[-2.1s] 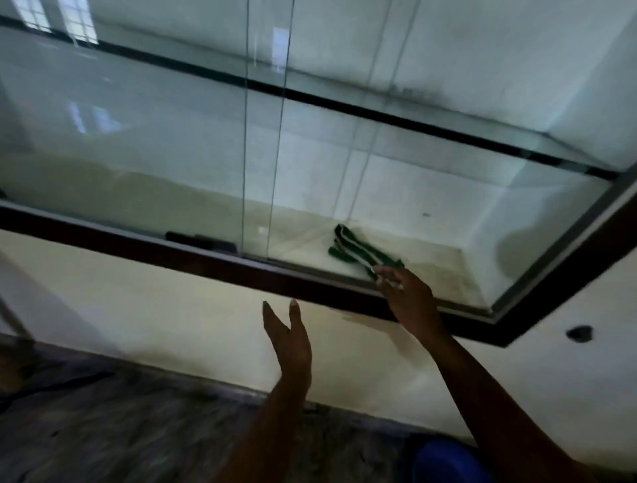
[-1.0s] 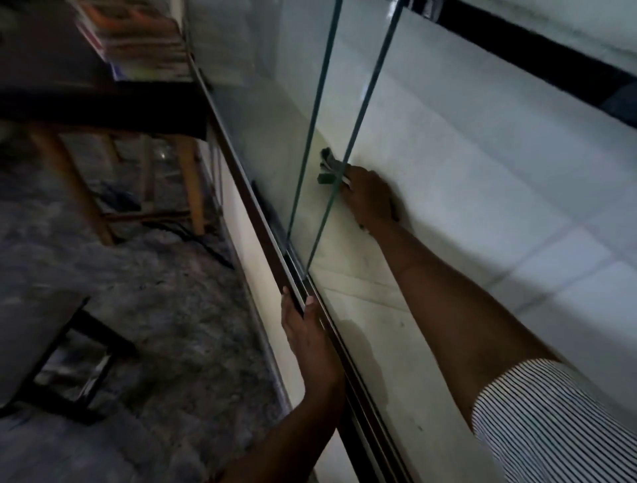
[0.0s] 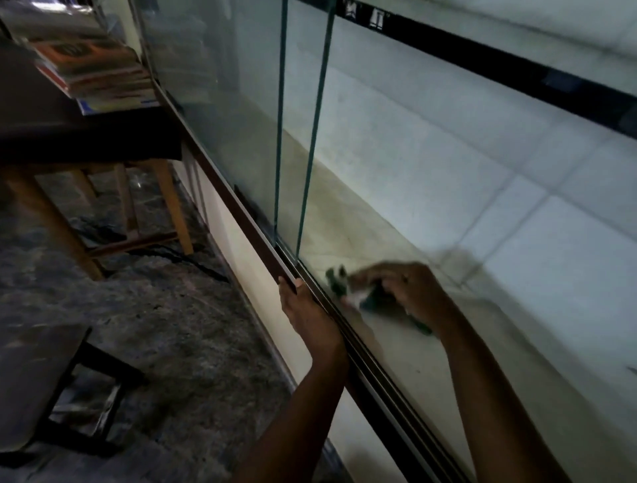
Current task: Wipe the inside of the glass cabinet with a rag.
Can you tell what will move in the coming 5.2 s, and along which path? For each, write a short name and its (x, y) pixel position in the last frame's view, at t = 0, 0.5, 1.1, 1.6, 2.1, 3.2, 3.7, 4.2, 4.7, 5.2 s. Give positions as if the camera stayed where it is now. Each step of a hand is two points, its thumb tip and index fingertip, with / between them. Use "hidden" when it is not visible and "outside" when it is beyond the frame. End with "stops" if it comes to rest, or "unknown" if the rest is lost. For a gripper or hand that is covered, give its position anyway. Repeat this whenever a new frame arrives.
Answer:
green and white striped rag: (370, 296) (380, 261) (550, 446) (633, 465) (468, 402) (114, 372) outside hidden hidden hidden
sliding glass cabinet door: (249, 100) (249, 100) (249, 100) (249, 100) (249, 100) (249, 100) (249, 100) (249, 100) (249, 100) outside
left hand: (299, 281)/(285, 273) (373, 340)/(377, 297) (406, 394)/(428, 355) (410, 400)/(428, 358) (402, 375)/(416, 326) outside outside (11, 234)/(49, 189) (272, 212)/(266, 152) (278, 212)/(270, 156)
right hand: (382, 272)/(362, 254) (386, 276)/(372, 245) (548, 450)/(552, 400) (603, 471)/(632, 438) (483, 428)/(469, 387) (104, 368)/(60, 349) outside (83, 214)/(84, 194) (281, 175)/(311, 154) (296, 170)/(298, 161)

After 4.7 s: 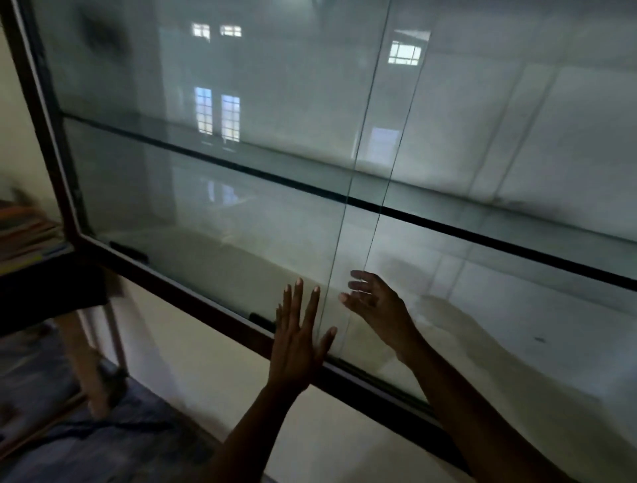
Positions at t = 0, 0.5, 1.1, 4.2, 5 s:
sliding glass cabinet door: (234, 149) (244, 169) (322, 203) (580, 222) (390, 177)
left hand: (333, 325)/(313, 284) (331, 323)/(313, 285) (417, 347)/(428, 306) (625, 404)/(630, 387) (167, 260)/(152, 245)
right hand: (340, 298)/(346, 277) (340, 290)/(336, 283) (425, 324)/(419, 314) (607, 421)/outside (221, 270)/(207, 248)

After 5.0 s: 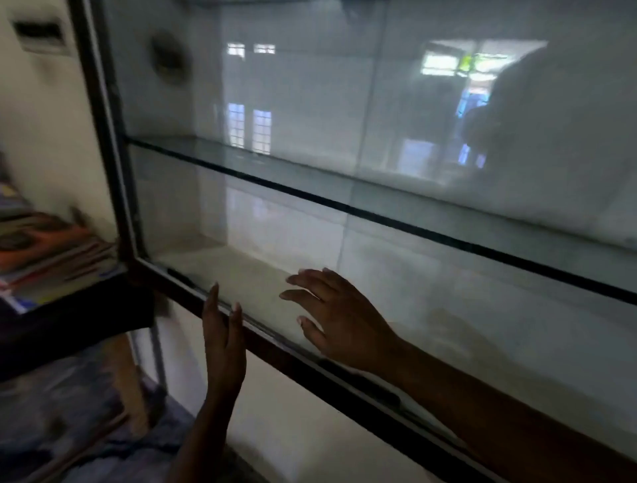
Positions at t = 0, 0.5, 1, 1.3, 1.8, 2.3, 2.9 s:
sliding glass cabinet door: (234, 149) (253, 150) (228, 159) (235, 165) (221, 167) (234, 164) (237, 172)
left hand: (238, 302)/(221, 282) (134, 250)/(130, 243) (135, 242)/(145, 238) (136, 240)/(149, 240) (118, 239)/(123, 216) (165, 223)/(182, 210) (173, 230)/(191, 216)
right hand: (302, 319)/(287, 293) (159, 228)/(154, 225) (136, 225)/(142, 224) (137, 227)/(139, 222) (151, 233)/(144, 226) (188, 224)/(206, 214) (207, 234)/(237, 251)

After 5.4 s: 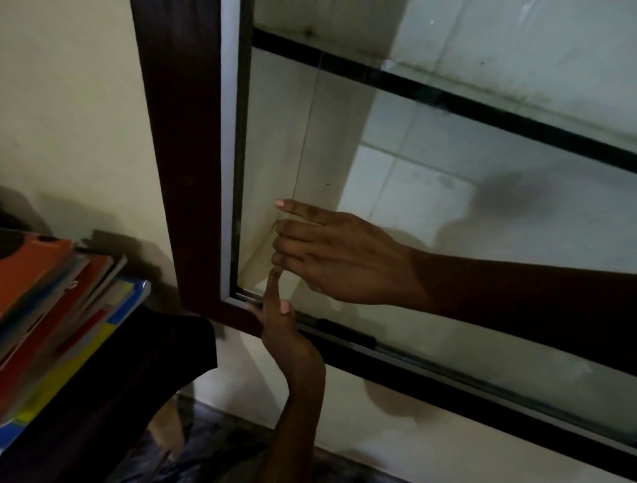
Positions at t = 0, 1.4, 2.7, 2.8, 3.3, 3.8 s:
sliding glass cabinet door: (468, 169) (419, 169) outside outside outside outside
left hand: (289, 256)/(284, 226) (270, 327)/(260, 292) (540, 370)/(557, 321) (634, 409)/outside outside outside
right hand: (290, 241)/(287, 244) (285, 315)/(288, 304) (593, 351)/(570, 319) outside outside outside

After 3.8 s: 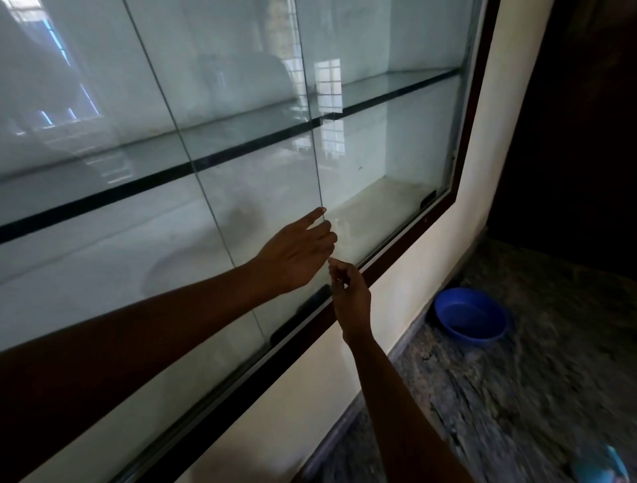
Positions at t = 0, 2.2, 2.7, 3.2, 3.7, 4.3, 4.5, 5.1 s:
sliding glass cabinet door: (149, 199) outside outside outside outside (165, 219) (222, 191) (308, 154)
left hand: (326, 241)/(317, 246) outside unknown
right hand: (334, 283)/(330, 265) outside unknown

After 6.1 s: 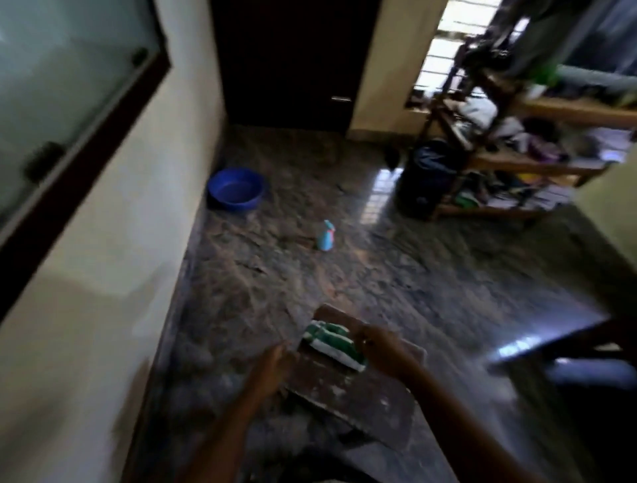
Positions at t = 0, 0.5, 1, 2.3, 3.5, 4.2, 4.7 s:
green and white striped rag: (334, 345) (334, 345) (334, 345) (334, 345) (334, 345) outside (290, 469)
small brown wooden stool: (353, 376) (365, 372) (353, 377) (226, 476) (219, 470) (238, 481) outside
left hand: (296, 361)/(282, 351) (328, 406)/(314, 408) (311, 406)/(301, 431) outside outside outside outside
right hand: (358, 347)/(352, 346) (374, 375)/(370, 379) (391, 382)/(401, 395) (281, 445)/(289, 441) (268, 440)/(273, 443) outside outside/(294, 482)

